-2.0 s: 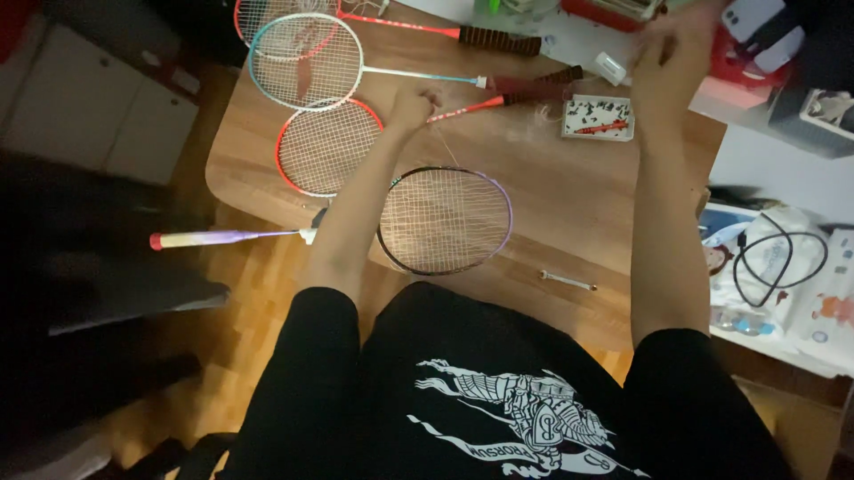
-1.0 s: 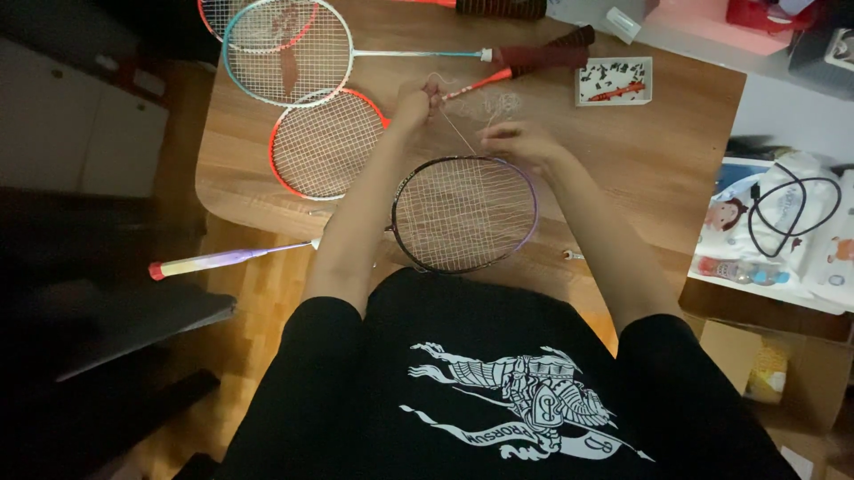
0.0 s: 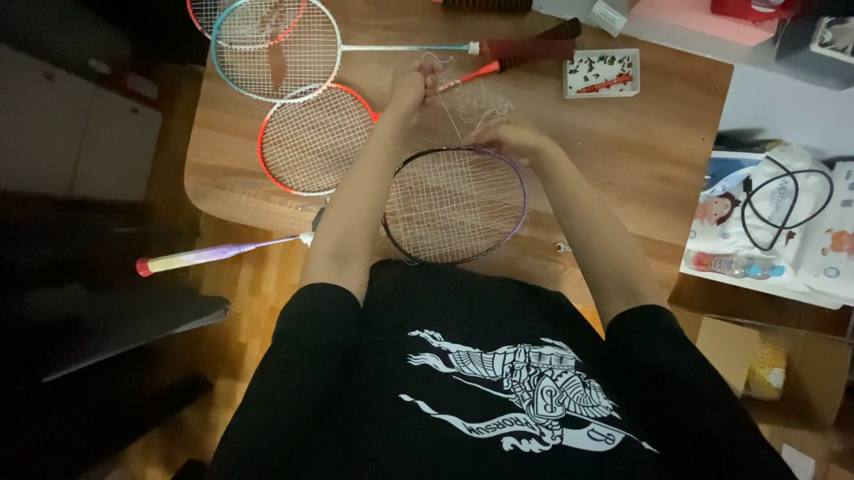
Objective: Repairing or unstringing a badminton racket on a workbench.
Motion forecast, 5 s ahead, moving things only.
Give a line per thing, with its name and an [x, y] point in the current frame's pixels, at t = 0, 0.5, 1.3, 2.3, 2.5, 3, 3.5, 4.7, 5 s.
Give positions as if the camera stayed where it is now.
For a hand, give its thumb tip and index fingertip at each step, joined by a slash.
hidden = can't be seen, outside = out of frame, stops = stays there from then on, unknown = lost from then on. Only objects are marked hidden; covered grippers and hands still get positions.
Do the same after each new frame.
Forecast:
left hand: [430, 67]/[439, 68] [426, 70]/[437, 70] [424, 69]/[437, 67] [424, 67]/[436, 68] [422, 66]/[435, 67] [424, 57]/[436, 67] [425, 67]/[438, 69] [400, 40]/[408, 39] [402, 46]/[408, 52]
right hand: [474, 139]/[468, 140] [473, 134]/[470, 129] [475, 137]/[472, 132] [478, 137]/[474, 135] [478, 139]/[473, 139] [476, 136]/[478, 125] [481, 148]/[472, 149] [504, 198]/[492, 199] [506, 194]/[494, 196]

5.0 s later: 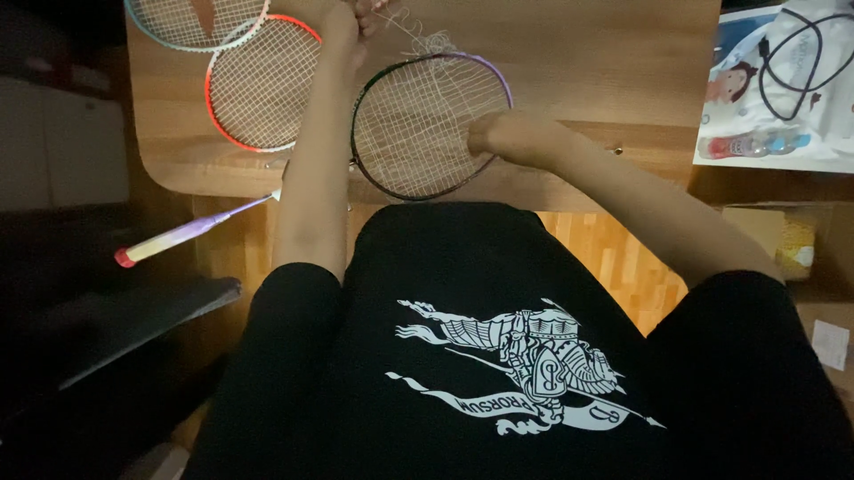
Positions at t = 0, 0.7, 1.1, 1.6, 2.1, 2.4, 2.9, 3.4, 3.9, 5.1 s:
left hand: outside outside/[347, 5] outside/[345, 5] outside/[345, 4] outside/[346, 9] outside outside/[347, 5] outside outside [344, 1]/outside
right hand: [488, 147]/[475, 151] [482, 144]/[473, 147] [481, 145]/[469, 143] [478, 149]/[466, 152] [477, 146]/[464, 152] [477, 151]/[463, 157] [474, 151]/[475, 158] [486, 151]/[475, 158] [485, 158]/[470, 164] [493, 158]/[477, 170]

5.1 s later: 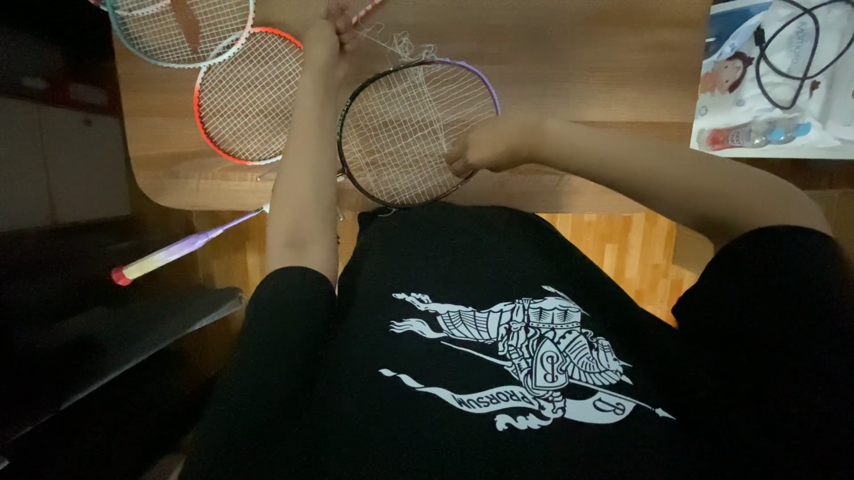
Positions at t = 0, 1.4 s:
left hand: [330, 8]/[342, 4] [345, 47]/[355, 48]
right hand: [480, 157]/[465, 170] [504, 236]/[499, 238]

